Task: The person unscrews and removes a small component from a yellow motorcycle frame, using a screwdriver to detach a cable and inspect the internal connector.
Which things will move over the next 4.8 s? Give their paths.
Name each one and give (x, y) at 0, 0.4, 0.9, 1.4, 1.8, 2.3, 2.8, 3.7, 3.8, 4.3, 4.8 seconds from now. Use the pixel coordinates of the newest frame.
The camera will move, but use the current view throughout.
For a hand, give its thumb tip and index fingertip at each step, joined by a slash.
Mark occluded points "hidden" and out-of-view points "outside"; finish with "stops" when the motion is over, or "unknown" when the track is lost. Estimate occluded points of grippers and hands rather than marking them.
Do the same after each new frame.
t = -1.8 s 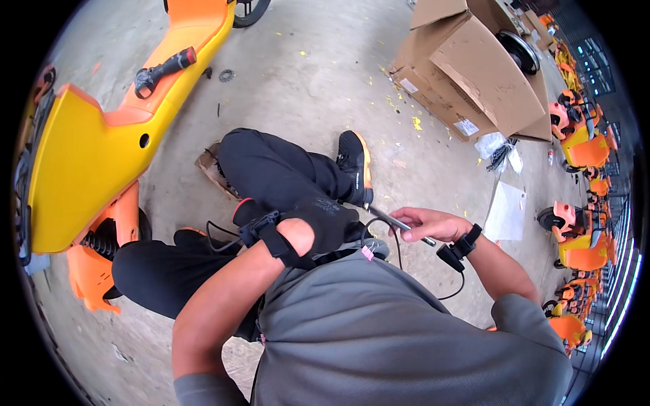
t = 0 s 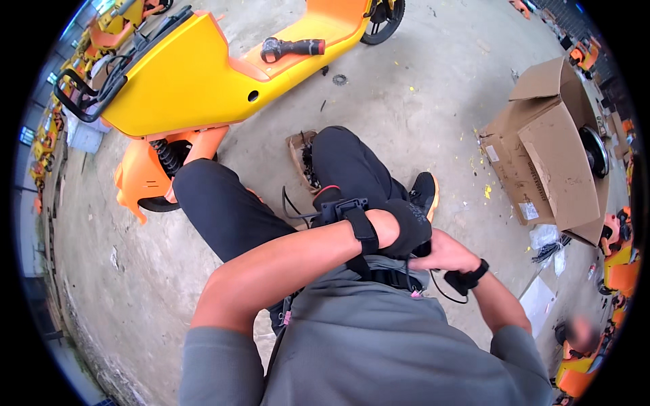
left hand: (406, 248)/(408, 241) (409, 248)/(407, 241) (419, 249)/(416, 242) (421, 252)/(420, 246) (413, 256)/(412, 250) (411, 252)/(412, 246) (382, 148)/(388, 140) (255, 48)/(251, 32) (260, 48)/(259, 38) (278, 26)/(286, 28) (281, 53)/(278, 47)
right hand: (413, 271)/(404, 232) (429, 281)/(422, 232) (415, 265)/(409, 229) (411, 257)/(411, 219) (414, 257)/(413, 227) (404, 245)/(406, 211) (427, 241)/(422, 217) (328, 11)/(323, 12) outside/(320, 2) (301, 1)/(304, 3) (286, 28)/(276, 33)

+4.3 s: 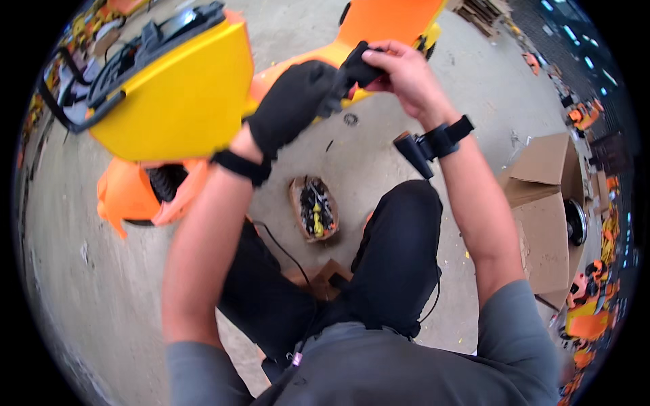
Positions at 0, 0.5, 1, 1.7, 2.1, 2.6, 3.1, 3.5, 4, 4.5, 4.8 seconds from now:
left hand: (339, 78)/(342, 80) (323, 103)/(318, 92) (313, 110)/(307, 110) (326, 115)/(316, 112) (355, 116)/(352, 103) (351, 112)/(344, 100) (338, 106)/(326, 98) (353, 139)/(346, 146) (357, 152)/(351, 157) (299, 87)/(298, 87) (285, 89)/(286, 97)
right hand: (370, 52)/(368, 51) (335, 72)/(321, 74) (325, 98)/(328, 95) (335, 113)/(333, 117) (351, 81)/(336, 76) (336, 74)/(313, 71) (337, 74)/(320, 67) (359, 58)/(350, 48) (347, 63)/(326, 58) (359, 57)/(329, 45) (310, 84)/(300, 57)

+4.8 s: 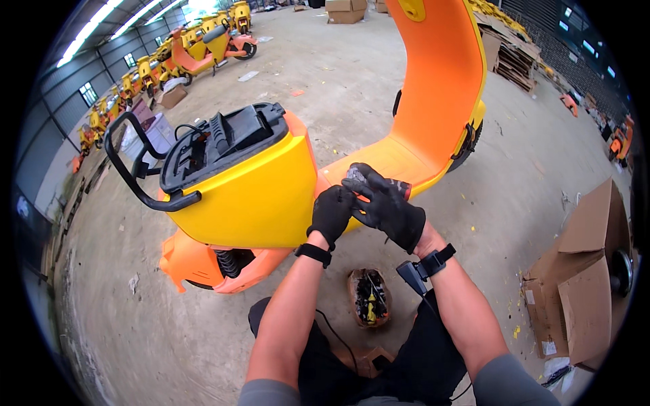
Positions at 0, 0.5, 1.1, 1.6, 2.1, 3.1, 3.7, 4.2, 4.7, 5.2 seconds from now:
left hand: (350, 194)/(350, 201) (411, 223)/(411, 209) (388, 226)/(397, 216) (388, 223)/(391, 211) (397, 233)/(397, 218) (403, 230)/(398, 216) (399, 249)/(407, 237) (413, 254)/(411, 244) (415, 256)/(417, 246) (408, 245)/(403, 247)
right hand: (370, 198)/(361, 170) (380, 211)/(378, 189) (376, 207)/(378, 187) (378, 214)/(376, 192) (378, 203)/(373, 187) (373, 207)/(384, 175) (387, 185)/(406, 167) (398, 183)/(415, 158) (390, 188)/(415, 162) (388, 186)/(414, 169)

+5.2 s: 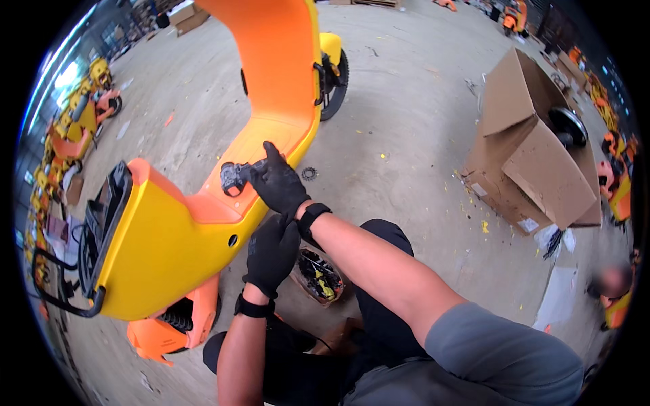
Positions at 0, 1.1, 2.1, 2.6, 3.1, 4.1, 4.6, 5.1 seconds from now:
left hand: (292, 224)/(292, 227) (300, 239)/(300, 233) (140, 221)/(127, 207) (129, 219)/(110, 214) (133, 220)/(111, 215) (134, 227)/(108, 216) (242, 252)/(225, 232) (206, 229)/(212, 212)
right hand: (249, 175)/(268, 143) (249, 199)/(253, 168) (274, 165)/(279, 149) (266, 174)/(272, 160) (265, 183)/(269, 169) (309, 261)/(307, 251) (292, 255)/(299, 249) (216, 223)/(226, 214)

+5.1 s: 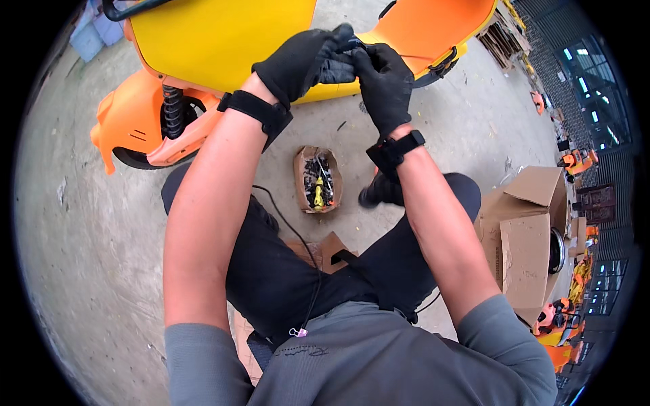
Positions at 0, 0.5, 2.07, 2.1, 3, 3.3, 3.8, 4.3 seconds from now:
yellow-handled screwdriver: (319, 190) (319, 190) (368, 99) (366, 99) (356, 104) stops
small black latch with cable: (347, 46) (297, 79) (304, 56) (304, 57) (298, 57) (298, 57) (302, 51) (295, 57)
left hand: (346, 49)/(352, 47) (311, 71)/(312, 70) (296, 36)/(307, 46) (295, 37)/(307, 47) (291, 39)/(300, 48) (289, 38)/(298, 46) (291, 35)/(301, 42) (291, 38)/(296, 50)
right hand: (354, 54)/(358, 58) (338, 175)/(340, 173) (394, 121)/(387, 101) (393, 120)/(386, 101) (386, 124)/(373, 108) (388, 121)/(372, 115) (389, 112)/(368, 114) (382, 121)/(372, 110)

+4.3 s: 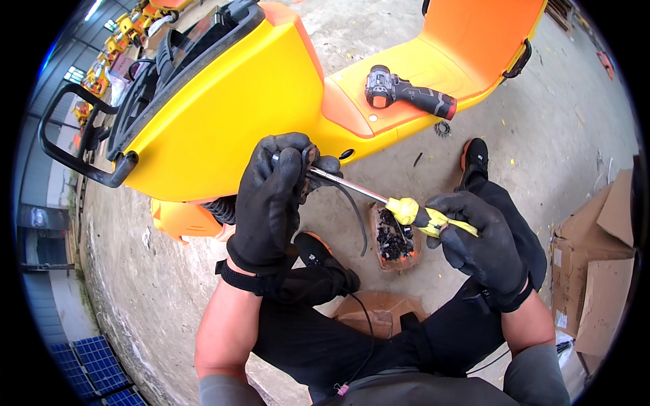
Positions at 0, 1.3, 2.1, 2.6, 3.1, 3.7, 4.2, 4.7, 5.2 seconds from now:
yellow-handled screwdriver: (403, 210) (411, 187) (409, 187) (415, 183) (418, 180) (423, 176) (422, 176) (417, 180) (416, 180)
small black latch with cable: (306, 167) (314, 176) (315, 178) (320, 178) (323, 175) (325, 175) (325, 175) (319, 175) (318, 174)
left hand: (286, 147)/(307, 148) (300, 154)/(317, 158) (302, 155)/(321, 158) (305, 156)/(328, 164) (310, 163)/(320, 159) (313, 167)/(321, 158) (310, 166)/(323, 160) (308, 166)/(319, 158) (309, 164)/(316, 156)
right hand: (442, 231)/(431, 209) (465, 201)/(466, 186) (473, 190)/(460, 177) (471, 187)/(464, 171) (482, 181)/(470, 173) (479, 183)/(471, 161) (481, 176)/(467, 165) (471, 184)/(464, 173) (478, 181)/(466, 164)

